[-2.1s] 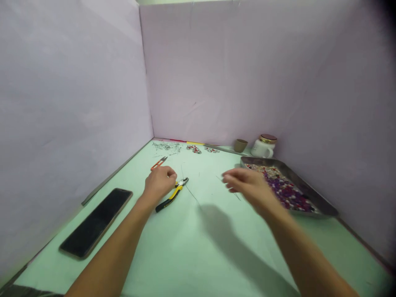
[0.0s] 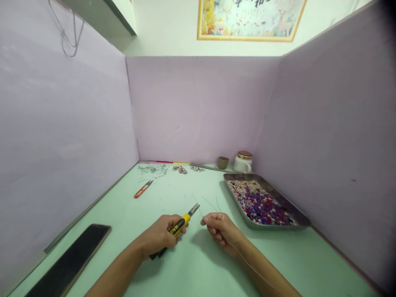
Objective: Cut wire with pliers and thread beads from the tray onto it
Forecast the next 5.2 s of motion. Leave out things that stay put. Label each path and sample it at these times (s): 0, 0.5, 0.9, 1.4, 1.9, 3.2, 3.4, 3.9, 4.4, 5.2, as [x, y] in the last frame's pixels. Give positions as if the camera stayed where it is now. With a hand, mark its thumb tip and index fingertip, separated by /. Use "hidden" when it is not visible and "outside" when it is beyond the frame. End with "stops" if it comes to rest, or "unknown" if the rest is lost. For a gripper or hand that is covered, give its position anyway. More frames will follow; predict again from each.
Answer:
yellow and black pliers: [178, 226] [177, 220] [163, 213] [176, 225] [171, 219] [167, 215] [145, 201] [175, 220] [185, 226] [171, 232]
long thin wire: [226, 243] [225, 242] [228, 245] [224, 243] [222, 245] [224, 243] [220, 237] [210, 204] [205, 212] [207, 217]
left hand: [172, 247]/[185, 234] [169, 236]/[180, 227] [159, 229]/[170, 216] [171, 244]/[183, 230] [168, 235]/[176, 227] [167, 232]/[174, 221] [150, 211]/[153, 203] [185, 221]/[186, 220] [196, 232]/[194, 239] [181, 225]/[184, 226]
right hand: [203, 219]/[203, 224] [205, 219]/[207, 222] [206, 217]/[209, 221] [203, 219]/[208, 225] [200, 221]/[205, 227] [204, 221]/[207, 226] [205, 218]/[208, 223] [208, 214]/[205, 214] [199, 221]/[193, 215] [210, 216]/[208, 219]

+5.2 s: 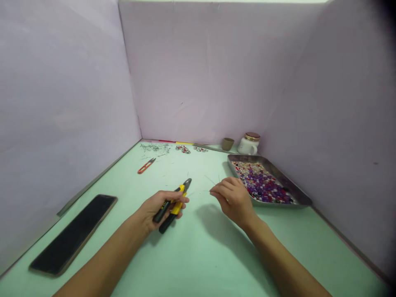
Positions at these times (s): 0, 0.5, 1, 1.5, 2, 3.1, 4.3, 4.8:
yellow and black pliers: [174, 204] [186, 206] [189, 207] [187, 206] [174, 194] [173, 191] [171, 194] [167, 189]
long thin wire: [209, 192] [210, 191] [211, 186] [210, 187] [212, 182] [206, 180] [203, 185] [200, 180]
left hand: [184, 198]/[186, 199] [185, 223]/[197, 211] [182, 225]/[196, 219] [180, 218]/[192, 210] [170, 212]/[177, 204] [173, 207]/[184, 197] [171, 207]/[177, 198] [166, 202]/[175, 192]
right hand: [213, 191]/[210, 194] [212, 190]/[212, 194] [212, 189]/[214, 196] [213, 190]/[216, 198] [216, 187]/[216, 194] [216, 190]/[220, 198] [210, 190]/[208, 197] [213, 189]/[210, 195]

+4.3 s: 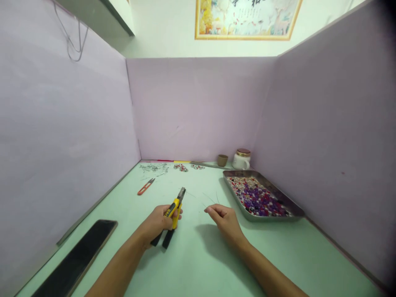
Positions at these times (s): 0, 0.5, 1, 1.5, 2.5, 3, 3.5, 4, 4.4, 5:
yellow and black pliers: [173, 213] [168, 208] [167, 206] [178, 213] [178, 215] [183, 221] [173, 211] [184, 221] [163, 202] [183, 219]
long thin wire: [202, 203] [199, 198] [199, 203] [204, 197] [209, 197] [206, 201] [209, 197] [206, 201] [197, 196] [204, 200]
left hand: [173, 227]/[178, 217] [168, 222]/[175, 211] [165, 223]/[173, 213] [176, 232]/[184, 220] [173, 236]/[184, 221] [181, 240]/[192, 228] [169, 228]/[176, 217] [181, 238]/[186, 229] [168, 214]/[171, 207] [176, 240]/[183, 228]
right hand: [209, 207]/[207, 214] [211, 206]/[209, 212] [208, 209]/[210, 219] [212, 203]/[209, 198] [215, 202]/[214, 207] [212, 205]/[210, 210] [217, 203]/[215, 206] [212, 205]/[209, 208] [213, 207]/[212, 212] [210, 205]/[213, 210]

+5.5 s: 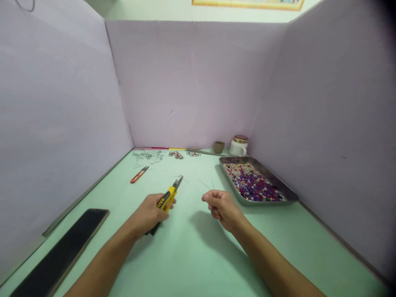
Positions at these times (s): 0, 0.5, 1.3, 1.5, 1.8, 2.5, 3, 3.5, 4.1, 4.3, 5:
yellow and black pliers: [166, 200] [137, 187] [162, 199] [155, 201] stops
long thin wire: [194, 187] [190, 176] [185, 181] [181, 207] [176, 219] [192, 216] [190, 227] [187, 229] [182, 204] [180, 206] [182, 193]
left hand: [165, 220]/[176, 208] [143, 199]/[147, 190] [172, 197]/[172, 194] [180, 196]/[184, 197] [178, 197]/[181, 200] [188, 233]/[192, 238] [194, 222]/[192, 230] [192, 229]/[191, 233] [177, 199]/[177, 200] [176, 199]/[177, 199] [169, 193]/[167, 195]
right hand: [202, 197]/[206, 201] [210, 193]/[213, 195] [195, 203]/[196, 207] [186, 213]/[187, 218] [177, 237]/[183, 242] [198, 196]/[198, 200] [192, 203]/[196, 207] [198, 197]/[201, 201] [193, 204]/[194, 198] [185, 213]/[185, 208] [208, 189]/[206, 195]

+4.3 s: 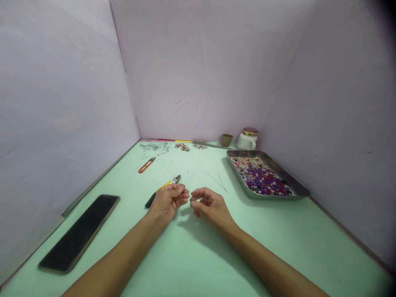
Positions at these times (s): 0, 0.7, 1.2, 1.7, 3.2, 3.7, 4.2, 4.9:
yellow and black pliers: [163, 188] [163, 188] [163, 188] [163, 188] [189, 196] stops
long thin wire: [187, 196] [190, 183] [186, 223] [194, 201] [210, 182] stops
left hand: [184, 189]/[184, 188] [177, 183]/[175, 185] [188, 204]/[185, 207] [187, 192]/[190, 202] [176, 217]/[192, 205] [176, 218]/[189, 209] stops
right hand: [192, 202]/[193, 197] [216, 180]/[213, 186] [211, 190]/[204, 186] [204, 199]/[200, 202] [213, 185]/[210, 186] [211, 185]/[212, 189] stops

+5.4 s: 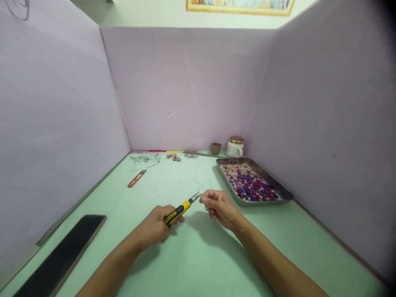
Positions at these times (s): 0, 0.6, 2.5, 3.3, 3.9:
yellow and black pliers: [179, 212] [163, 200] [142, 200] stops
long thin wire: [202, 195] [202, 196] [181, 207] [188, 208] [192, 199]
left hand: [164, 236]/[181, 226] [157, 224]/[169, 210] unknown
right hand: [200, 198]/[204, 203] [204, 202]/[208, 206] [191, 203]/[188, 205] [199, 195]/[195, 193] [207, 189]/[205, 189]

